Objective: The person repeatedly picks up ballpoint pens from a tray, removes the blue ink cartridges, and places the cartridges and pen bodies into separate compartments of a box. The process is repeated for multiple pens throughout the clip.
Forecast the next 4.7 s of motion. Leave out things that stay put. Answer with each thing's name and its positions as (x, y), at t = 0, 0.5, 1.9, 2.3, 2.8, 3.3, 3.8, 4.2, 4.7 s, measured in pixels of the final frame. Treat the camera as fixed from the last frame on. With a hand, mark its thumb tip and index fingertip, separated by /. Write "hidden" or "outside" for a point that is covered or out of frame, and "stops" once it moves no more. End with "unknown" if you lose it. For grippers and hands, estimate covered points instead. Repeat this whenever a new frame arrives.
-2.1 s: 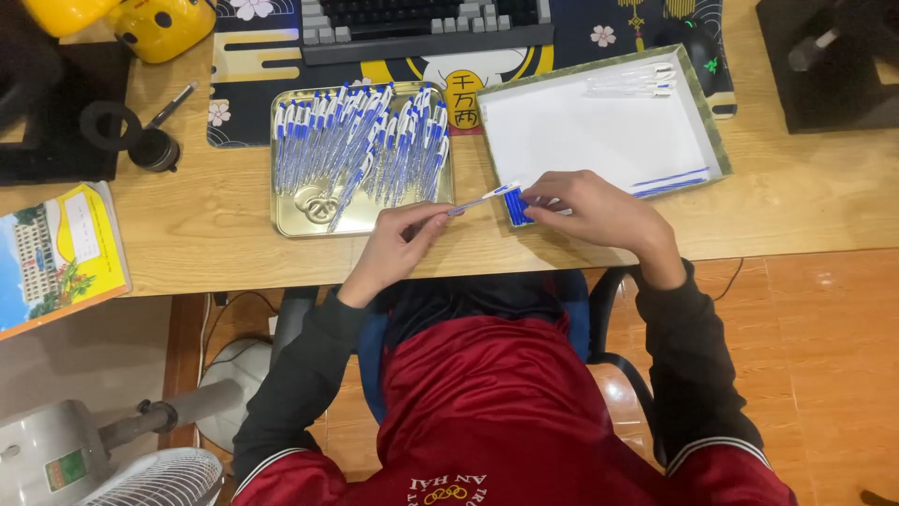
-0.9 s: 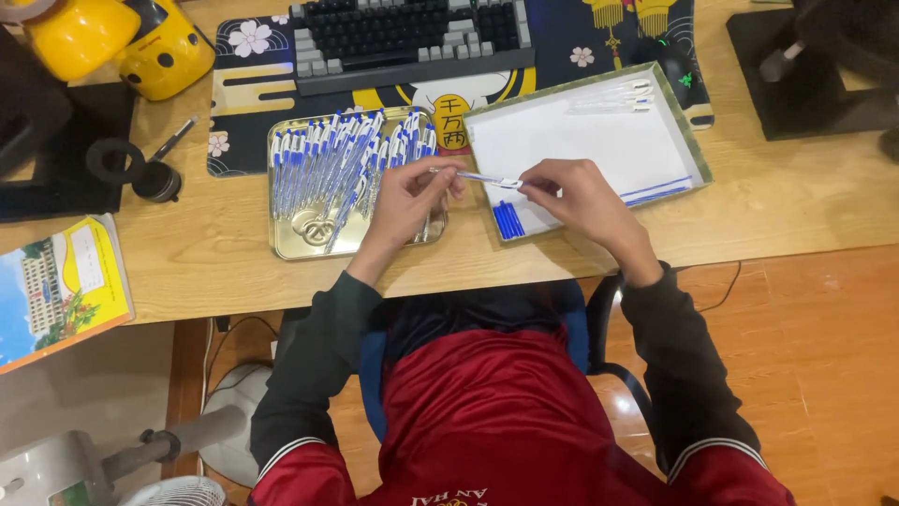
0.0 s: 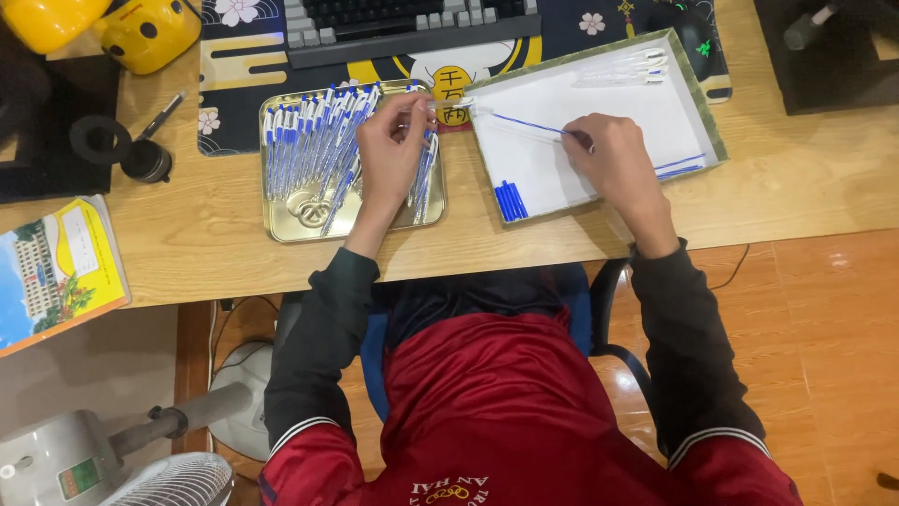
clear pen body with white clip: (442, 111) (430, 102) (499, 141) (511, 139) (610, 56) (617, 60) (619, 81) (609, 94) (607, 82)
thin blue ink cartridge: (531, 125) (583, 132) (637, 179) stops
left hand: (421, 105)/(431, 95) (422, 106)/(431, 95) (463, 149)/(476, 126) (463, 149)/(476, 131) (373, 136)/(376, 122) (375, 158)/(367, 140) (378, 159)/(370, 144) (397, 164)/(377, 150) (390, 176)/(378, 173)
right hand: (567, 138)/(565, 127) (626, 133)/(622, 124) (553, 155)/(543, 113) (551, 139)/(548, 130) (641, 68)/(641, 64) (642, 74)/(648, 65) (661, 75)/(671, 45) (628, 85)/(618, 91) (622, 88)/(608, 88)

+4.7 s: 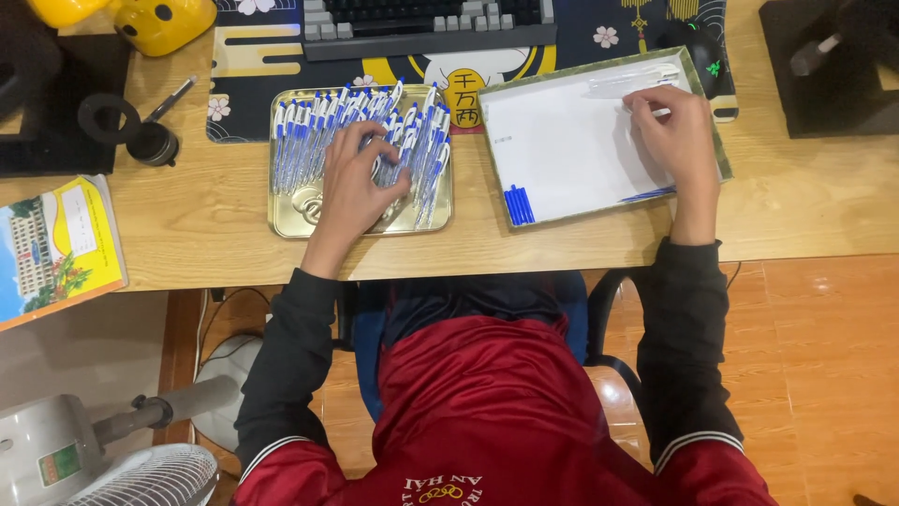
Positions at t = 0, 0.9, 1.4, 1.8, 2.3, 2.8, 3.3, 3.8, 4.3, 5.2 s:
clear pen body with white clip: hidden (387, 157) (427, 166) (431, 182) (430, 157) (433, 167) (438, 159) (443, 164) (438, 157) (438, 159)
blue pen plunger: hidden hidden (466, 152) (470, 173) (469, 124) (470, 135) (478, 131) (490, 149) (537, 117) (489, 116)
left hand: (405, 173)/(394, 169) (401, 162)/(393, 158) (425, 177)/(434, 162) (438, 191)/(449, 173) (422, 177)/(427, 162) (426, 189)/(436, 169) (423, 186)/(433, 160) (423, 180)/(436, 160) stops
right hand: (639, 100)/(625, 99) (509, 149)/(501, 147) (467, 192)/(448, 174) (466, 180)/(462, 167) (463, 197)/(465, 197) (446, 208)/(458, 214) (452, 201)/(458, 205) (508, 155)/(493, 149) (544, 131)/(549, 117) (495, 130)/(494, 119)

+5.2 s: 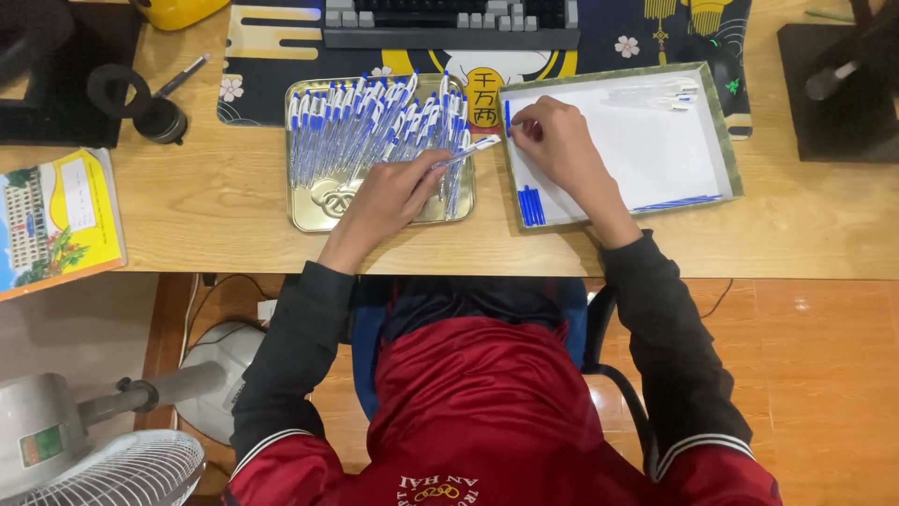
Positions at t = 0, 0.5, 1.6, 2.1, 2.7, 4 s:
clear pen body with white clip: (458, 157) (459, 157) (473, 175) (478, 185) (467, 173) (446, 143)
thin blue ink cartridge: hidden hidden hidden (494, 186) (512, 178) (676, 197)
blue pen plunger: (508, 118) (517, 137) (546, 205) stops
left hand: (440, 175)/(456, 159) (442, 176)/(454, 158) (456, 187)/(475, 176) (453, 190)/(475, 183) (448, 180)/(463, 169) (431, 156)/(436, 143)
right hand: (514, 132)/(514, 121) (517, 140)/(519, 110) (532, 194)/(522, 162) (522, 196)/(515, 187) (538, 186)/(530, 179) (725, 184)/(717, 177)

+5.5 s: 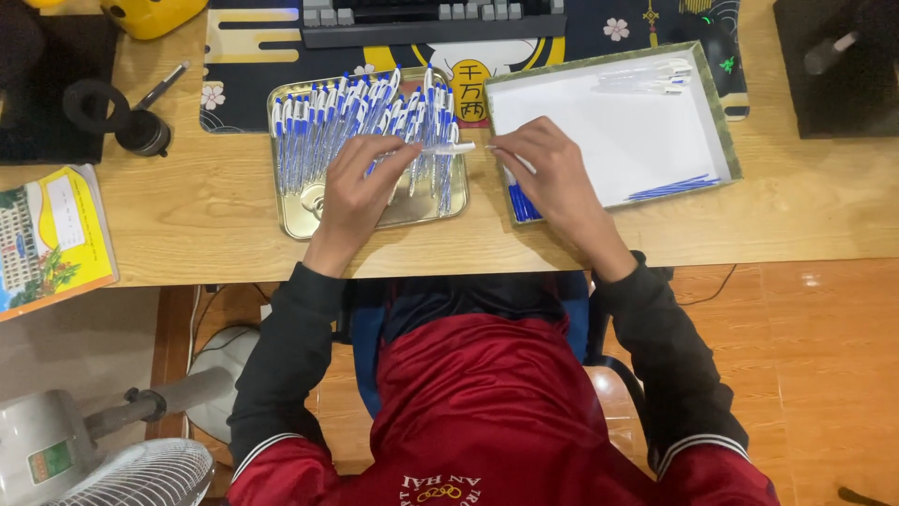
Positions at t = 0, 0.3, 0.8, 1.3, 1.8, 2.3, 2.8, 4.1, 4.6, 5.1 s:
clear pen body with white clip: (433, 149) (421, 129) (434, 141) (495, 145) (632, 106) (619, 109) stops
black computer mouse: (709, 51) (709, 51) (709, 51) (709, 51) (709, 51) (726, 48) (725, 52) (734, 49) (733, 50) (728, 53)
shallow green box with white interior: (611, 134) (611, 134) (611, 134) (611, 134) (611, 134) (614, 134) (597, 136) stops
left hand: (407, 154)/(419, 153) (405, 146)/(406, 133) (420, 162)/(420, 144) (429, 168)/(436, 148) (419, 154)/(431, 139) (422, 157)/(434, 143) (421, 159)/(436, 145) (426, 161)/(441, 148) (425, 161)/(440, 149) (401, 145)/(409, 130)
right hand: (496, 154)/(488, 144) (519, 133)/(521, 133) (504, 106)/(497, 102) (524, 141)/(519, 134) (667, 72)/(667, 66) (715, 59)/(739, 12) (712, 69)/(733, 29) (725, 60)/(744, 25) stops

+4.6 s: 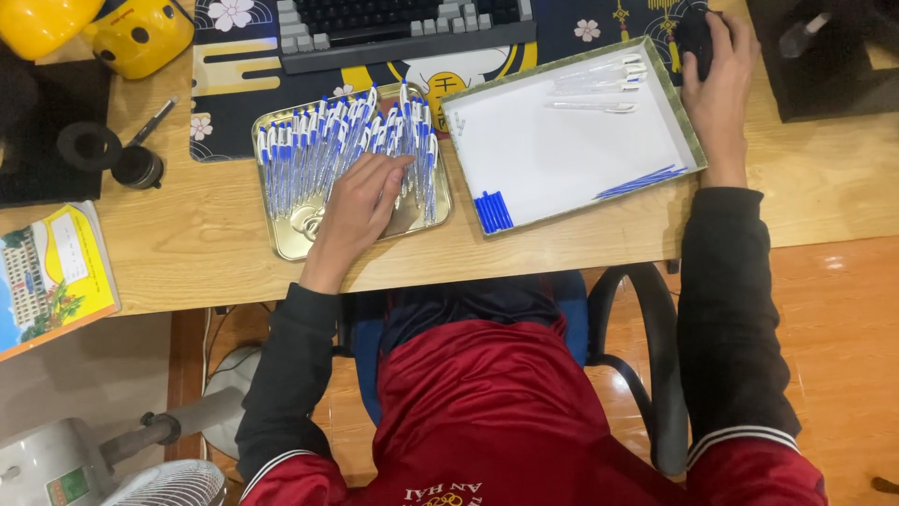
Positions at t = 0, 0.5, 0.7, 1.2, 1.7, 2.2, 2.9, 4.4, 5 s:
clear pen body with white clip: hidden hidden hidden hidden (367, 146) (356, 133) (358, 144) (435, 192) (444, 197)
left hand: (398, 175)/(414, 162) (377, 161)/(384, 146) (383, 166)/(384, 150) (397, 174)/(390, 151) (397, 174)/(383, 166) (369, 153)/(364, 137) (369, 155)/(370, 142) (446, 195)/(451, 178) (449, 204)/(450, 184)
right hand: (692, 52)/(709, 15) (689, 54)/(706, 17) (688, 58)/(704, 19) (683, 63)/(701, 20) (716, 40)/(730, 8) (717, 61)/(699, 45) (703, 63)/(685, 50) (443, 235)/(457, 242) (444, 239)/(461, 247)

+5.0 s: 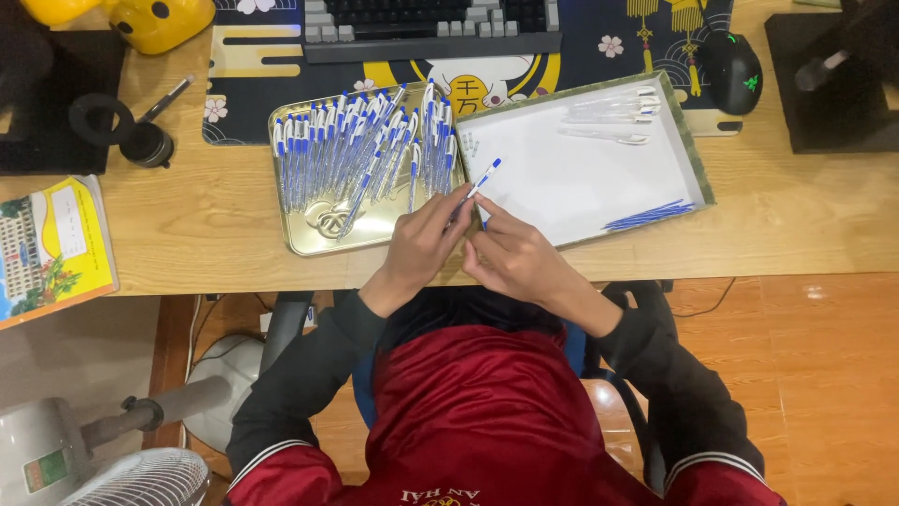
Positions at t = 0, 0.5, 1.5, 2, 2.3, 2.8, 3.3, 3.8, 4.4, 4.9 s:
clear pen body with white clip: (465, 200) (466, 199) (467, 198) (472, 204) (472, 206) (469, 192) (467, 191) (456, 179) (460, 183) (470, 189)
blue pen plunger: (494, 166) (497, 167) (499, 163) (514, 187) (533, 189) (541, 209) (523, 235) stops
left hand: (469, 208)/(473, 188) (469, 207)/(475, 188) (467, 208)/(476, 190) (473, 209)/(488, 189) (470, 207)/(488, 198) (463, 193)/(480, 183) (460, 194)/(476, 181) (450, 187)/(466, 178) (452, 187)/(469, 179) (470, 199)/(474, 177)
right hand: (464, 242)/(479, 252) (469, 235)/(480, 253) (464, 240)/(479, 257) (517, 192)/(506, 182) (547, 184)/(535, 178) (547, 213)/(541, 206) (520, 212)/(515, 213) (487, 169)/(480, 152) (484, 198)/(481, 180) (511, 186)/(491, 165)

